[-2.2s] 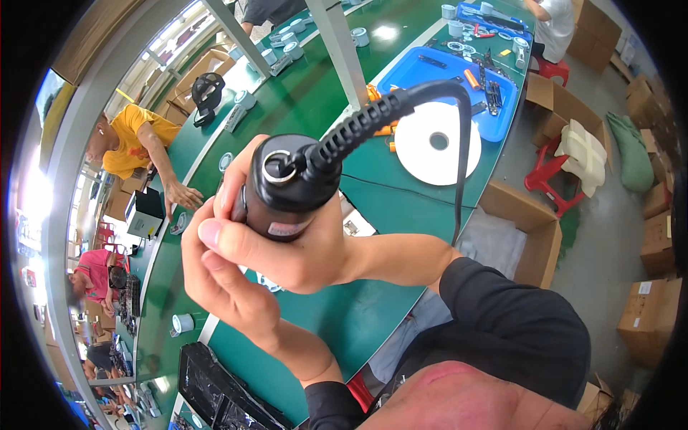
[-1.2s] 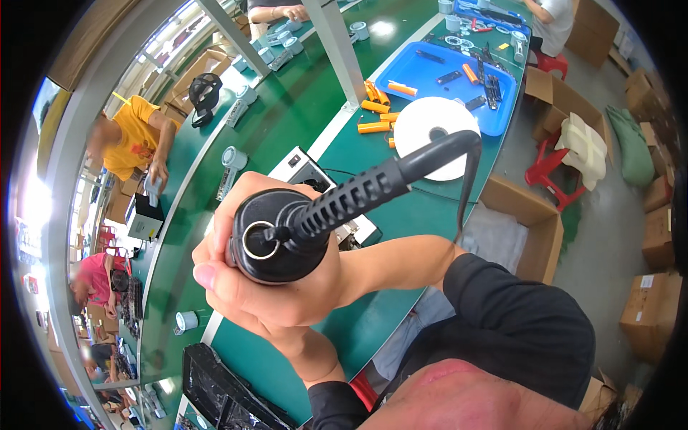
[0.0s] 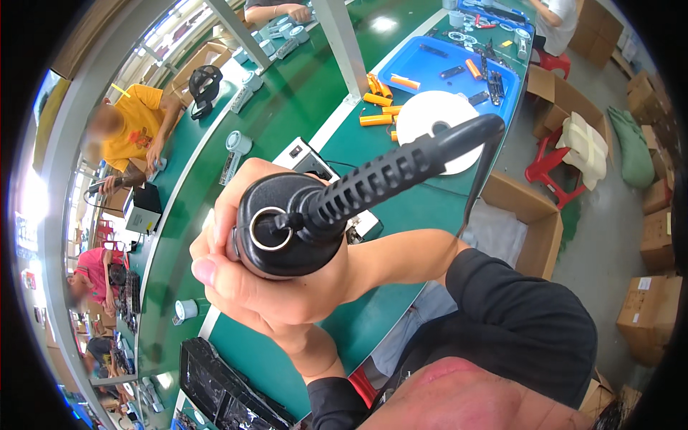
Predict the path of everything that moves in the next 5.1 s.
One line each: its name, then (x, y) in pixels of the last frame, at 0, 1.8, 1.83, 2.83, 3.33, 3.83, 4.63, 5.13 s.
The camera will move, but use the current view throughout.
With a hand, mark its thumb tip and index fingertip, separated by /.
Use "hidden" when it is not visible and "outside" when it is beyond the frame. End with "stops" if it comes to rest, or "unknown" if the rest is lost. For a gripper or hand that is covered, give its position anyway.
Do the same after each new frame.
black corded electric screwdriver: (288, 226) (299, 225) (298, 226) (325, 179) (320, 158) (297, 165) (310, 135) (304, 161)
light blue handheld fan with open handle: (185, 311) (185, 311) (185, 311) (185, 311) (185, 311) (237, 310) (427, 274) (333, 303)
left hand: (274, 224)/(271, 189) (298, 234)/(287, 201) (297, 233)/(287, 200) (175, 282)/(160, 267) (190, 299)/(184, 296) (202, 306)/(200, 325) (325, 298)/(306, 308) (352, 290)/(314, 262)
right hand: (208, 267)/(233, 249) (212, 252)/(226, 232) (212, 250)/(224, 229) (314, 122)/(312, 105) (233, 200)/(250, 170) (220, 213)/(263, 198) (239, 165)/(298, 176) (214, 192)/(251, 184)

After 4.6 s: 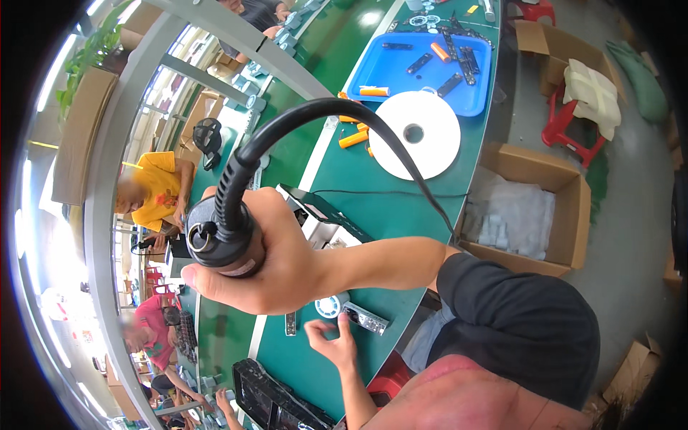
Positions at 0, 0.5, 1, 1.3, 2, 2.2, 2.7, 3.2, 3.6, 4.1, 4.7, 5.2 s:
black corded electric screwdriver: (225, 236) (224, 255) (271, 243) (265, 275) (263, 323) (263, 323) (264, 323) (277, 330) (268, 323) (268, 244) (301, 336) (312, 340)
light blue handheld fan with open handle: (344, 310) (353, 306) (358, 302) (358, 302) (357, 301) (357, 300) (357, 300) (358, 300) (356, 299) (342, 294) (345, 289) (345, 288)
left hand: (344, 312)/(329, 323) (363, 303)/(326, 283) (376, 311)/(331, 282) (374, 311)/(330, 283) (368, 308)/(326, 285) (367, 308)/(326, 285) (367, 307)/(327, 285) (367, 307)/(327, 285) (365, 305)/(327, 284) (347, 294)/(310, 286) stops
right hand: (189, 271)/(224, 265) (191, 279)/(209, 269) (224, 227)/(238, 220) (221, 263)/(234, 253) (258, 324)/(251, 313) (259, 331)/(253, 307) (263, 331)/(257, 310) (306, 353)/(288, 341) (297, 342)/(278, 331) (247, 241)/(246, 231) (303, 338)/(286, 327) (308, 340)/(295, 328)

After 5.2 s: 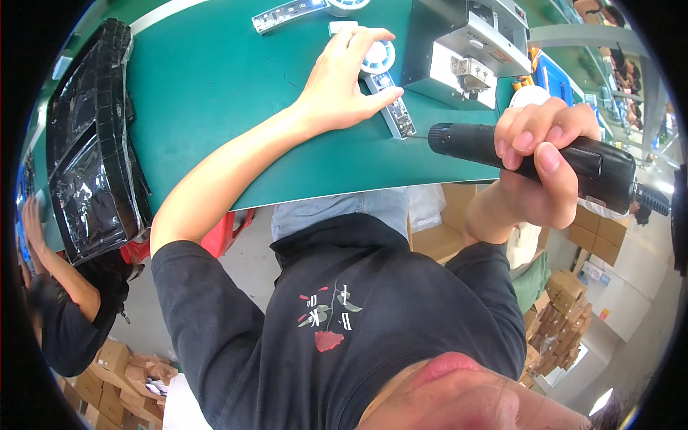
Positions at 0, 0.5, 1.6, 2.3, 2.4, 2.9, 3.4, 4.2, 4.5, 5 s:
black corded electric screwdriver: (537, 156) (534, 158) (584, 105) (546, 174) (539, 173) (525, 174) (524, 179) (520, 191) (564, 149) (581, 108)
right hand: (540, 152)/(559, 133) (533, 161)/(557, 141) (615, 89)/(611, 85) (569, 163)/(582, 152) (559, 161)/(575, 149) (530, 162)/(550, 153) (490, 171)/(538, 163) (473, 222)/(497, 200) (595, 145)/(595, 128) (601, 87)/(600, 88)

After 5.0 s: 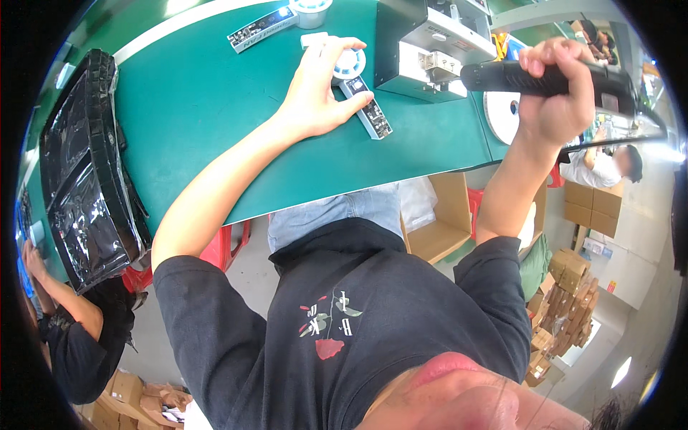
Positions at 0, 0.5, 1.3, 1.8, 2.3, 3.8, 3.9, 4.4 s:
black corded electric screwdriver: (548, 81) (528, 129) (511, 126) (509, 125) (504, 118) (518, 88) (516, 92) (506, 72)
right hand: (564, 57)/(564, 58) (543, 111)/(551, 99) (521, 104)/(529, 93) (517, 102)/(527, 90) (514, 118)/(511, 101) (538, 72)/(535, 61) (532, 79)/(530, 67) (557, 58)/(541, 37)

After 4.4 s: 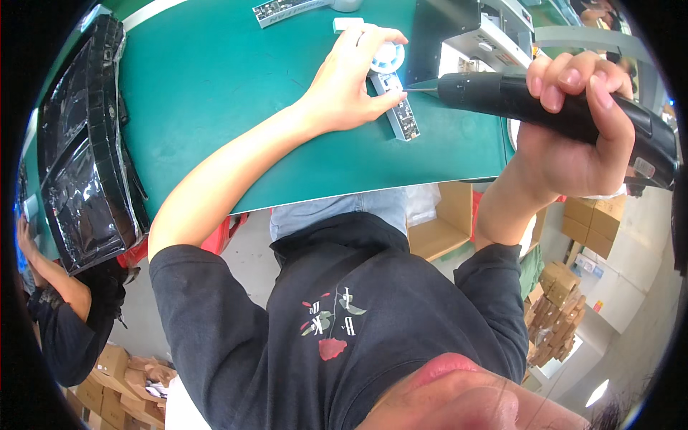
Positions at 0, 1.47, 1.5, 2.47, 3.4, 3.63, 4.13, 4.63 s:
black corded electric screwdriver: (559, 107) (522, 59) (522, 59) (594, 72) (571, 54) (545, 9) outside outside
light blue handheld fan with open handle: (389, 84) (390, 84) (391, 84) (396, 81) (411, 86) stops
left hand: (394, 93)/(401, 43) (397, 93)/(405, 43) (398, 93)/(406, 43) (391, 99)/(393, 45) (391, 105)/(400, 45) stops
right hand: (610, 108)/(601, 84) (533, 21)/(540, 23) (529, 23)/(538, 25) unknown

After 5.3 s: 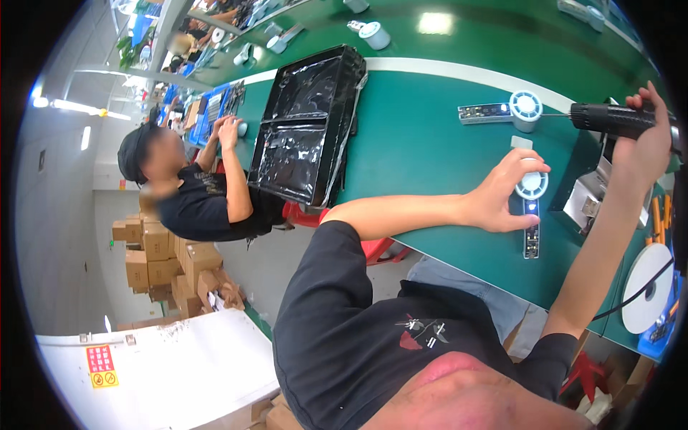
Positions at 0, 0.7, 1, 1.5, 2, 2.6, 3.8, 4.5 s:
black corded electric screwdriver: (623, 120) (602, 115) (597, 117) (641, 122) (655, 132) (651, 127) (646, 127) (645, 127)
light blue handheld fan with open handle: (507, 111) (507, 111) (507, 111) (502, 106) (535, 20) (587, 44) stops
light blue handheld fan with open handle: (531, 202) (532, 202) (530, 203) (531, 201) (531, 201) (533, 199) (511, 123) (510, 131)
left hand: (532, 221)/(543, 170) (528, 218)/(540, 163) (526, 218)/(538, 161) (481, 114)/(481, 88) (519, 22)/(522, 12) (524, 219)/(496, 157) (482, 132)/(490, 112) (467, 128)/(488, 115)

